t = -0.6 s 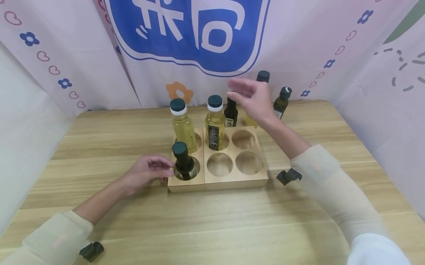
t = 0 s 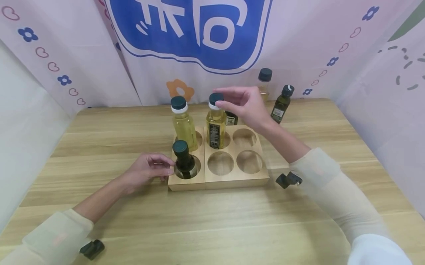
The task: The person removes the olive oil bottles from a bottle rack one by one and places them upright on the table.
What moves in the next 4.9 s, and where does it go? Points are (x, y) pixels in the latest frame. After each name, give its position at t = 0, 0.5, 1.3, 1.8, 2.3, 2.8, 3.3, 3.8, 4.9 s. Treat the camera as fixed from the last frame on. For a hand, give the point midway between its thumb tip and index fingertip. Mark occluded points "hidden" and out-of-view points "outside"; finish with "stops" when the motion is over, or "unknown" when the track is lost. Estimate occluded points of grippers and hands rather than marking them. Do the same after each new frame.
tall yellow olive oil bottle with black label: (216, 124) (216, 124) (216, 124) (216, 124) (217, 123) (218, 120) (220, 114) (222, 110) (219, 98)
right hand: (211, 98) (208, 101) (208, 100) (208, 100) (210, 97) (213, 90) (216, 83) (218, 76) (217, 64)

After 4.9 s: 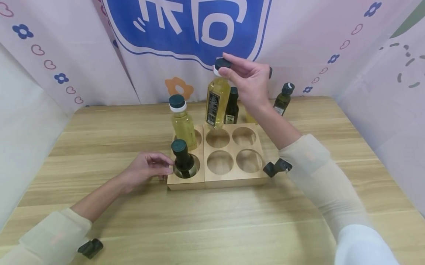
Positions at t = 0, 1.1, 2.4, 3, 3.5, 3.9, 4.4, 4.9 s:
tall yellow olive oil bottle with black label: (218, 96) (216, 91) (210, 99) (208, 99) stops
right hand: (216, 62) (211, 58) (201, 71) (199, 71) stops

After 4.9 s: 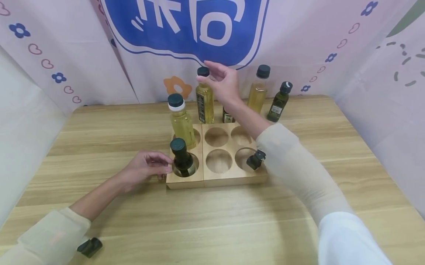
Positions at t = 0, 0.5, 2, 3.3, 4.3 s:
left hand: (166, 168) (166, 168) (167, 167) (165, 151) (176, 144)
right hand: (196, 69) (206, 70) (247, 133) stops

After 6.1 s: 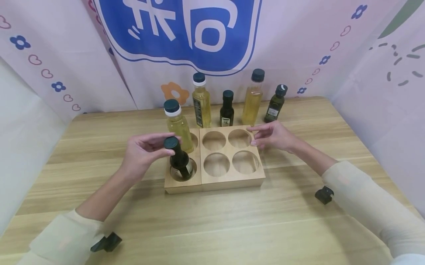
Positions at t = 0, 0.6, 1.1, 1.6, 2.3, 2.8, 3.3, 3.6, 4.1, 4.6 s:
small dark green olive oil bottle: (179, 158) (175, 155) (173, 152) (167, 148) (155, 143) (148, 136) (150, 133) (150, 130) (153, 128) (155, 128)
left hand: (171, 144) (164, 138) (161, 133) (154, 125) (141, 119) (132, 112) (135, 111) (135, 109) (138, 108) (142, 109)

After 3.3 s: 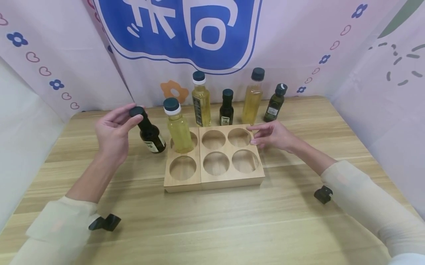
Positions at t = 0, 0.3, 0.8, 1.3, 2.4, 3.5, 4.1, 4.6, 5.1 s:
small dark green olive oil bottle: (149, 132) (150, 129) (152, 127) (154, 127) (160, 121) (164, 117) (166, 115) (170, 113) (174, 112)
left hand: (134, 110) (134, 108) (137, 107) (141, 107) (149, 102) (155, 99) (158, 100) (162, 99) (163, 97)

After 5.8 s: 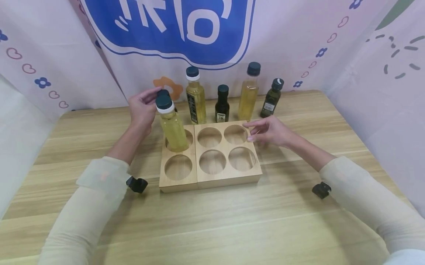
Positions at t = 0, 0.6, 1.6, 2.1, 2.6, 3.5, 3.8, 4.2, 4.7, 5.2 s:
left hand: (157, 95) (152, 93) (139, 102) (147, 106) (157, 106) (163, 99) stops

